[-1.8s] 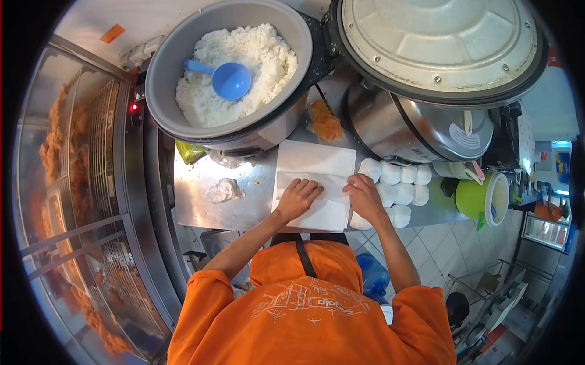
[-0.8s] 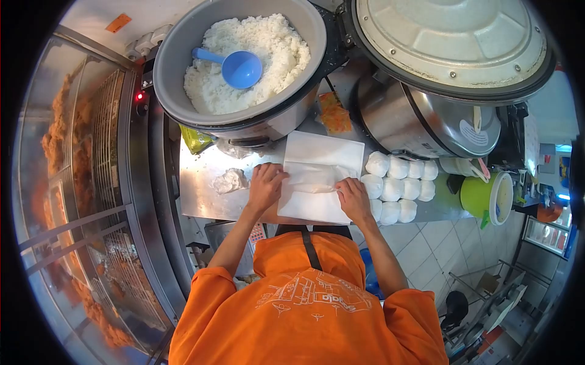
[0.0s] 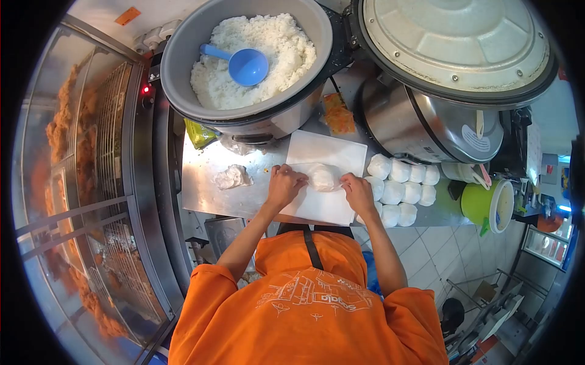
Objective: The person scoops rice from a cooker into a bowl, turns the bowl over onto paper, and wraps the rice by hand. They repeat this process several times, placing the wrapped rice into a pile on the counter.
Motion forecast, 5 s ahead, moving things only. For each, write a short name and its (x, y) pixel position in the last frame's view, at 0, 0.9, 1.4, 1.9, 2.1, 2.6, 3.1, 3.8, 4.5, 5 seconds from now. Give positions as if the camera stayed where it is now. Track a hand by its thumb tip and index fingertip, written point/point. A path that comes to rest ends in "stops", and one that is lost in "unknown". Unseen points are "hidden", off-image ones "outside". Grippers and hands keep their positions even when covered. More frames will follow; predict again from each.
blue plastic rice scoop: (242, 65) (242, 65) (242, 65) (242, 65) (242, 65) (242, 65) (242, 65) (242, 65) (239, 66) (253, 71)
rice portion in white wrapping paper: (323, 178) (326, 176) (324, 173) (321, 170) (328, 168) (415, 214) (422, 214) stops
left hand: (304, 183)/(304, 179) (306, 186)/(308, 179) (306, 197)/(309, 179) (307, 197)/(309, 181) (307, 192)/(310, 179) (403, 222)/(401, 208) (398, 220)/(398, 209) (324, 197)/(326, 189) (193, 153)/(196, 147) (178, 163)/(182, 159)
right hand: (343, 188)/(343, 181) (342, 185)/(341, 181) (331, 182)/(340, 170) (314, 156)/(325, 160) (324, 156)/(331, 156) (425, 217)/(426, 207) (427, 209)/(429, 210) (425, 216)/(434, 219) (198, 51)/(205, 44) (203, 56)/(205, 52)

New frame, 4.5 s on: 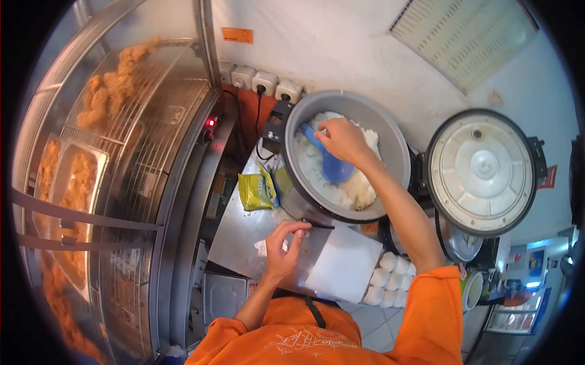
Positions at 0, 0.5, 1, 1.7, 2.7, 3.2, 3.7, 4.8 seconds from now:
blue plastic rice scoop: (333, 162) (336, 168) (361, 178) (348, 182) (338, 192) (329, 184) (350, 176) (338, 263)
left hand: (301, 231)/(306, 227) (266, 230)/(270, 227) (283, 215)/(273, 194) (318, 216)/(282, 175) (317, 217)/(280, 174) (317, 217)/(281, 174) (287, 229)/(277, 211) (335, 275)/(350, 246)
right hand: (320, 137)/(324, 133) (308, 137)/(309, 134) (378, 171)/(374, 162) (360, 181)/(357, 173) (354, 186)/(342, 179) (345, 180)/(330, 173) (384, 186)/(370, 183) (354, 285)/(358, 270)

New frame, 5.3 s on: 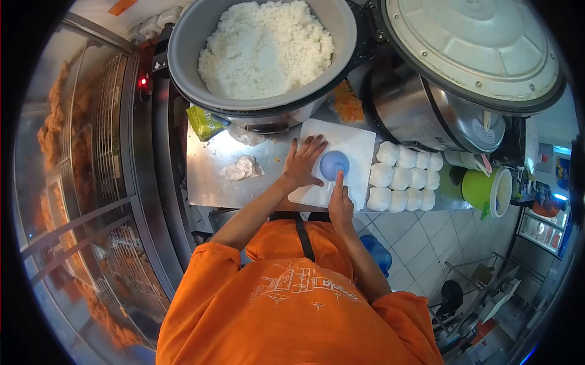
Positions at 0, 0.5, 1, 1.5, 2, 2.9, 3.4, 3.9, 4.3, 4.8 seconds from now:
blue plastic rice scoop: (335, 168) (339, 164) (271, 61) (251, 54) stops
rice portion in white wrapping paper: hidden hidden (346, 206) (341, 170) (350, 172) (345, 164) (343, 160) (341, 160) (337, 155) (336, 167)
left hand: (320, 185)/(325, 142) (320, 182)/(323, 141) (289, 188)/(289, 183) (315, 198)/(315, 193) (315, 183)/(318, 177) (333, 214)/(330, 192) (345, 194)/(341, 168) (346, 190)/(341, 169) (345, 189)/(341, 169) (326, 149)/(339, 140)
right hand: (335, 191)/(342, 171) (340, 192)/(352, 175) (360, 112)/(381, 76) (334, 208)/(339, 198) (342, 185)/(345, 184) (344, 165)/(351, 164) (349, 142)/(348, 134) (350, 142)/(349, 137) (349, 148)/(348, 139) (349, 170)/(346, 165)

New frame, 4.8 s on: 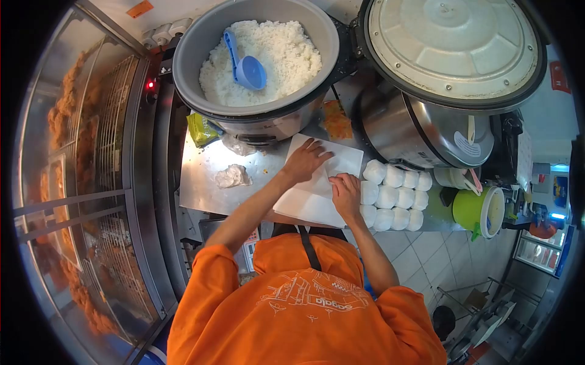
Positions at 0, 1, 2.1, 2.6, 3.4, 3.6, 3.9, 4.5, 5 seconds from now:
rice portion in white wrapping paper: (315, 177) (326, 180) (323, 183) (321, 183) (359, 193) (393, 221) (404, 231) (438, 194) (435, 190)
left hand: (312, 163)/(325, 155) (303, 194)/(309, 183) (302, 181)/(302, 176) (307, 204)/(305, 180) (331, 209)/(335, 172) (366, 232)/(365, 190) (384, 237)/(383, 225) (347, 207)/(342, 199) (302, 191)/(301, 185)
right hand: (334, 185)/(330, 180) (333, 200)/(338, 187) (334, 187)/(338, 187) (331, 196)/(335, 184) (354, 193)/(368, 177) (401, 228)/(408, 200) (410, 219)/(411, 216) (434, 196)/(444, 195) (444, 197)/(448, 197)

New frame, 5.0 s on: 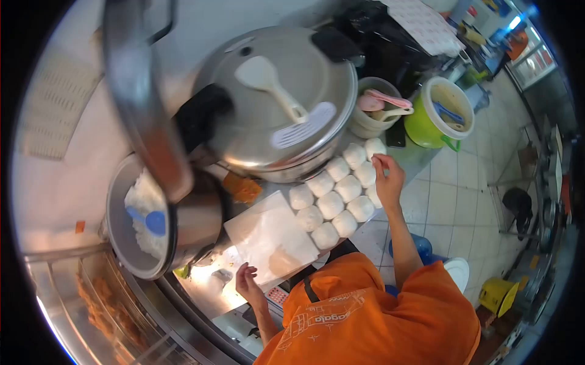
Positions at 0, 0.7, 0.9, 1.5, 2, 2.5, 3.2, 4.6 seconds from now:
blue plastic rice scoop: (153, 221) (155, 224) (160, 218) (156, 209) (166, 240) (158, 238) (159, 214) (162, 218)
left hand: (246, 269)/(246, 263) (176, 279)/(172, 274) (188, 286)/(184, 280) (174, 278)/(154, 269) (174, 281)/(155, 268) (171, 283)/(153, 269) (172, 283)/(156, 268) (181, 288)/(179, 281)
right hand: (369, 163)/(373, 159) (133, 223)/(134, 224) (138, 218)/(138, 220) (150, 209)/(149, 206) (150, 247)/(150, 238) (140, 247)/(144, 240) (143, 224)/(149, 218) (138, 247)/(145, 237)

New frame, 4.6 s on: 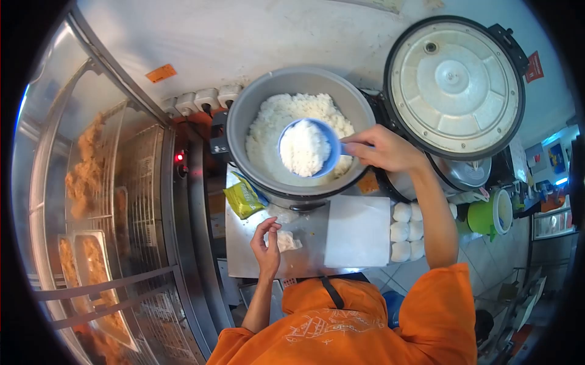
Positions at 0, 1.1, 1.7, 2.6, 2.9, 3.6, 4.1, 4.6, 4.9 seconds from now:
blue plastic rice scoop: (313, 148) (358, 234) (377, 227) (286, 136) stops
rice portion in white wrapping paper: hidden hidden (358, 231) (364, 231) (363, 230) (360, 239) (357, 234) (362, 243) (364, 247)
left hand: (275, 227)/(276, 219) (346, 249)/(356, 212) (345, 249)/(353, 211) (356, 246)/(356, 235) (341, 248)/(341, 236) (364, 264)/(370, 255) (370, 256)/(370, 241) (358, 263)/(363, 253) (357, 257)/(364, 244)
right hand: (347, 155)/(339, 152) (372, 256)/(372, 242) (383, 253)/(389, 239) (379, 243)/(380, 236) (386, 240)/(384, 237) (378, 236)/(380, 236) (368, 219)/(367, 212) (370, 248)/(367, 244) (371, 256)/(375, 245)

